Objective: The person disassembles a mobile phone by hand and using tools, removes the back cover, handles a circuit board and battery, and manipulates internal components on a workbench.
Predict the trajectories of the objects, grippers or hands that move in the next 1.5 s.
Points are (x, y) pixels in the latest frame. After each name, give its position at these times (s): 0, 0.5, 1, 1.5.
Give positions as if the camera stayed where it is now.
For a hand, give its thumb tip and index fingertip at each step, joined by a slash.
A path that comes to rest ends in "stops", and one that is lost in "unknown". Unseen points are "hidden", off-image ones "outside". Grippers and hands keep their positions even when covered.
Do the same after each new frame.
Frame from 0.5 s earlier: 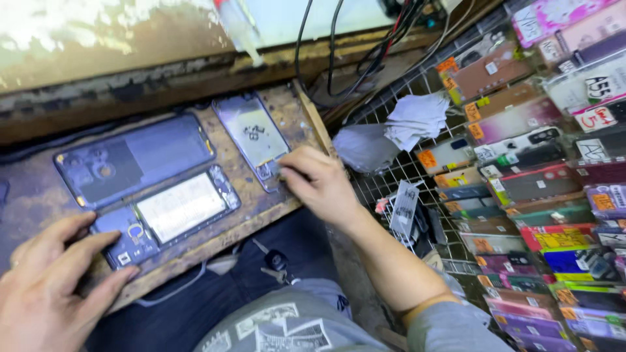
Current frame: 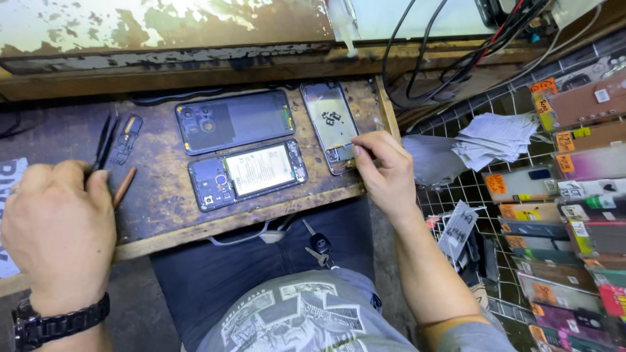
black tweezers: (104, 147) (251, 201) (238, 196) (239, 195)
left hand: (100, 183)/(84, 182) (240, 235)/(236, 231) (216, 202)/(211, 180) (218, 205)/(217, 183)
right hand: (358, 150)/(356, 141) (250, 209)/(235, 190) (254, 209)/(242, 189) (254, 206)/(245, 189)

